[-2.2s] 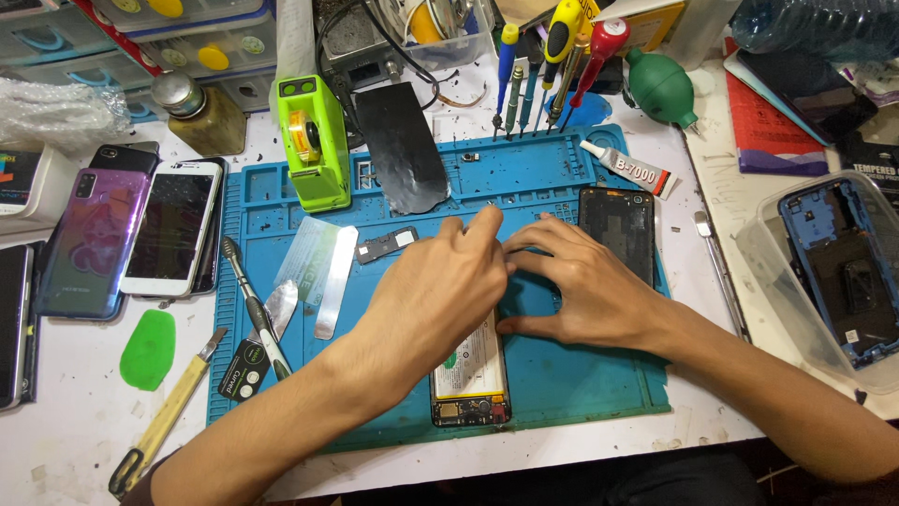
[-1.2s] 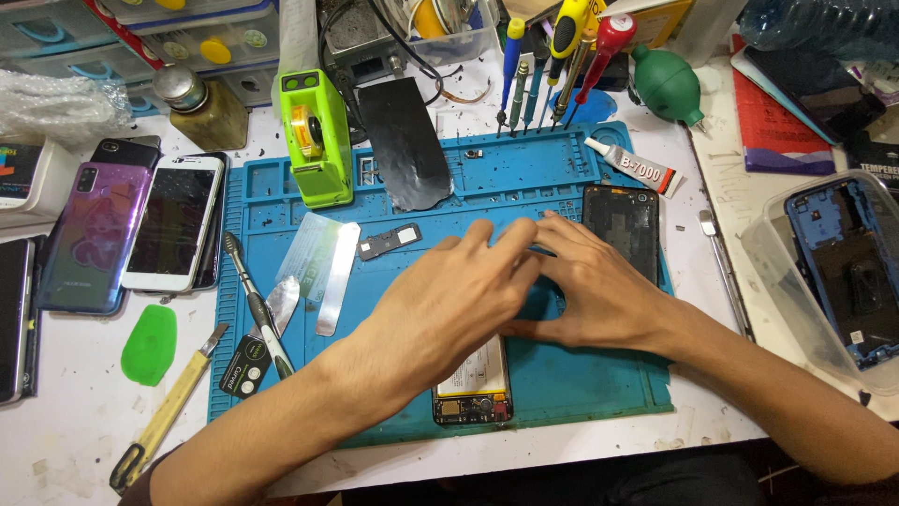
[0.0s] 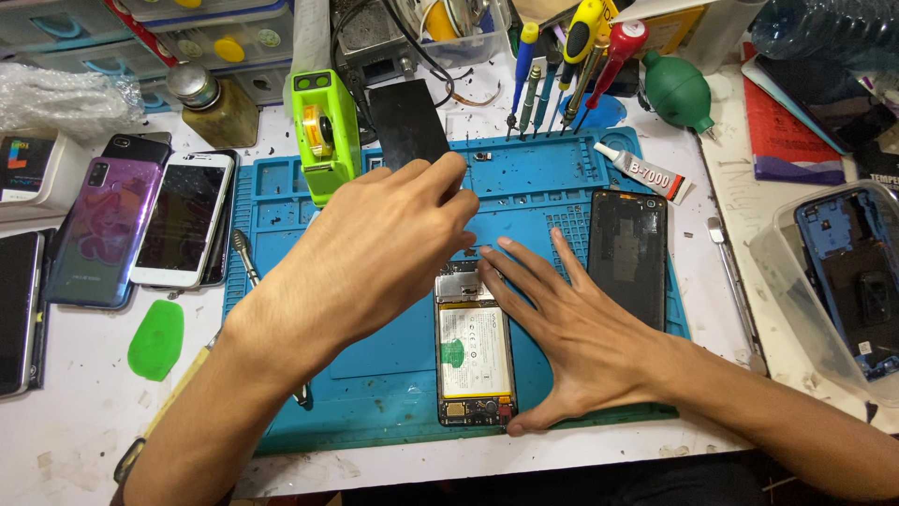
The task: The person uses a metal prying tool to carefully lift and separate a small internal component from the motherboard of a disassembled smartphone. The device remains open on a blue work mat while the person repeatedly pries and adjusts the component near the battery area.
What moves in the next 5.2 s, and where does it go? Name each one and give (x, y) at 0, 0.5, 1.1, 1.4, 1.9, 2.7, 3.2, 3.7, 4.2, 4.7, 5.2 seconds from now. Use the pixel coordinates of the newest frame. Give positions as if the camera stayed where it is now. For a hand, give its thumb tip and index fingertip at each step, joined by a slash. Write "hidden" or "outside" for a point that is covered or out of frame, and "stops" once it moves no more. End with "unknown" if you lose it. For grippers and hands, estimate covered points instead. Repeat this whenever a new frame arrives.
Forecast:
thin metal prying tool: hidden (425, 258) hidden hidden hidden hidden hidden (472, 279) (497, 288) stops
left hand: (460, 240)/(449, 222) (427, 235)/(413, 225) (415, 258)/(399, 258) (430, 257)/(408, 261) (409, 255)/(417, 263) (414, 255)/(419, 262) (415, 256)/(425, 260) (477, 261)/(454, 246) (506, 270)/(468, 266) (507, 269)/(469, 267) (502, 276)/(475, 266)
right hand: (507, 438)/(476, 264) (508, 425)/(478, 254) (508, 426)/(472, 257) (508, 424)/(471, 260) (513, 420)/(473, 260) (511, 423)/(468, 262) (514, 426)/(473, 259) (504, 312)/(501, 254) (508, 308)/(516, 301) (510, 305)/(515, 305) (512, 303)/(519, 308)

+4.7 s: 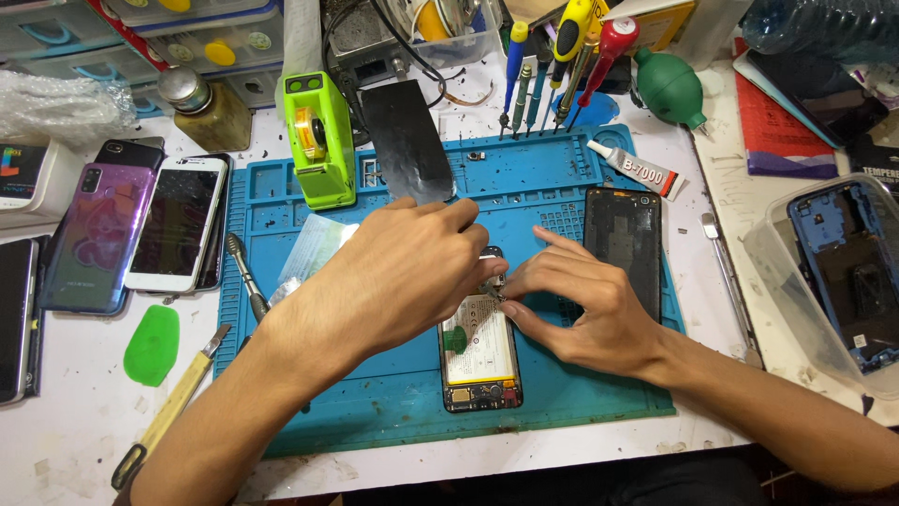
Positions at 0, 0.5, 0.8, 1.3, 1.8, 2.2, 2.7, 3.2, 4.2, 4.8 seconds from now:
left hand: (499, 267)/(462, 267) (494, 275)/(468, 265) (497, 272)/(465, 267) (498, 261)/(459, 255) (497, 266)/(461, 261) (497, 275)/(474, 259) (500, 278)/(478, 267) (512, 272)/(480, 259) (466, 234)/(444, 217) (465, 235)/(446, 211)
right hand: (502, 303)/(507, 303) (505, 301)/(512, 307) (505, 300)/(509, 307) (507, 301)/(517, 310) (506, 301)/(515, 310) (508, 300)/(518, 304) (508, 298)/(516, 299) (506, 300)/(514, 295) (498, 303)/(495, 286) (499, 304)/(496, 288)

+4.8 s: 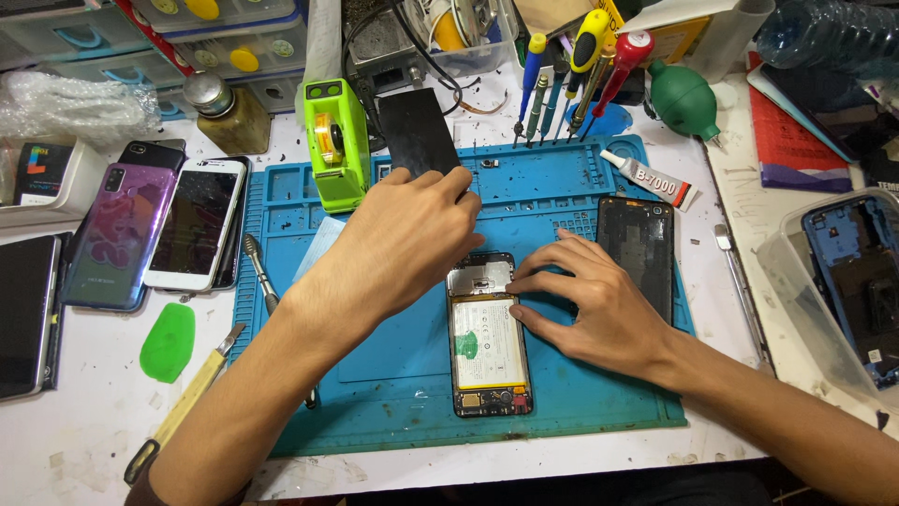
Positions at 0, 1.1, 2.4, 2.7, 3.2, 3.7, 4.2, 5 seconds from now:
left hand: (479, 241)/(461, 217) (453, 229)/(463, 235) (453, 259)/(486, 246) (512, 242)/(478, 245) (458, 238)/(476, 239) (453, 250)/(476, 243) (450, 249)/(470, 258) (453, 250)/(479, 246)

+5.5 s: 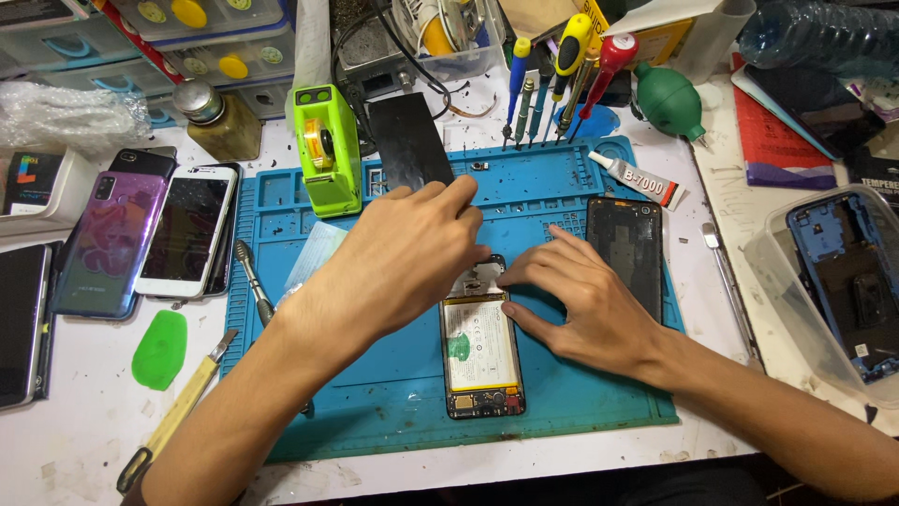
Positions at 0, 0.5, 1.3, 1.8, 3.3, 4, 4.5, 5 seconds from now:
left hand: (484, 254)/(455, 240) (504, 279)/(480, 263) (510, 276)/(480, 262) (512, 277)/(482, 265) (487, 292)/(489, 278) (518, 295)/(493, 275) (438, 248)/(425, 232) (441, 249)/(431, 231)
right hand: (505, 307)/(502, 287) (507, 308)/(513, 297) (507, 307)/(514, 305) (509, 309)/(519, 306) (515, 306)/(525, 307) (513, 309)/(523, 306) (498, 315)/(494, 281) (495, 334)/(482, 265)

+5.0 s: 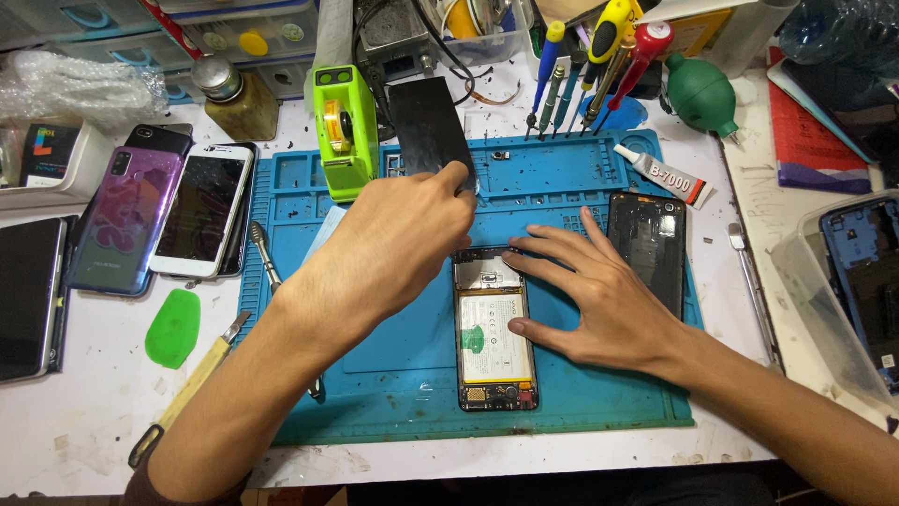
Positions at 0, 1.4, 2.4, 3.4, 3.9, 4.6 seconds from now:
left hand: (461, 239)/(452, 221) (437, 249)/(466, 233) (431, 231)/(445, 237) (478, 223)/(439, 235) (430, 259)/(473, 232) (437, 250)/(463, 248)
right hand: (513, 327)/(503, 257) (545, 315)/(504, 262) (524, 299)/(517, 270) (533, 283)/(537, 283) (548, 280)/(535, 253) (553, 307)/(559, 298)

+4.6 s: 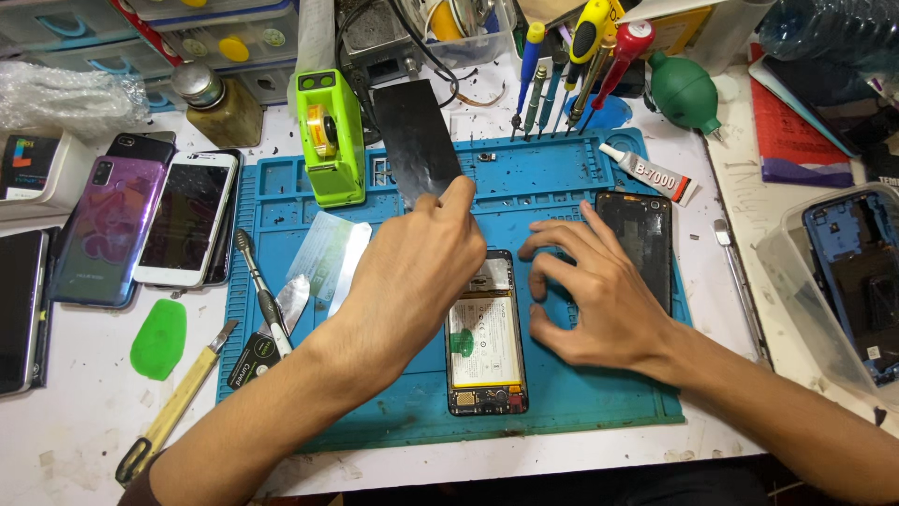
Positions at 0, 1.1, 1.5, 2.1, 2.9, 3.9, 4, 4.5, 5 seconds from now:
left hand: (422, 253)/(448, 251) (414, 252)/(445, 240) (413, 254)/(450, 230) (414, 251)/(440, 245) (424, 252)/(437, 249) (448, 220)/(421, 208) (442, 237)/(412, 228) (437, 244)/(405, 250) (423, 237)/(419, 245)
right hand: (540, 308)/(545, 299) (524, 294)/(526, 263) (510, 313)/(504, 251) (507, 314)/(503, 255) (502, 335)/(494, 252) (500, 352)/(489, 259) (502, 353)/(491, 261) (504, 355)/(491, 260) (504, 354)/(491, 274)

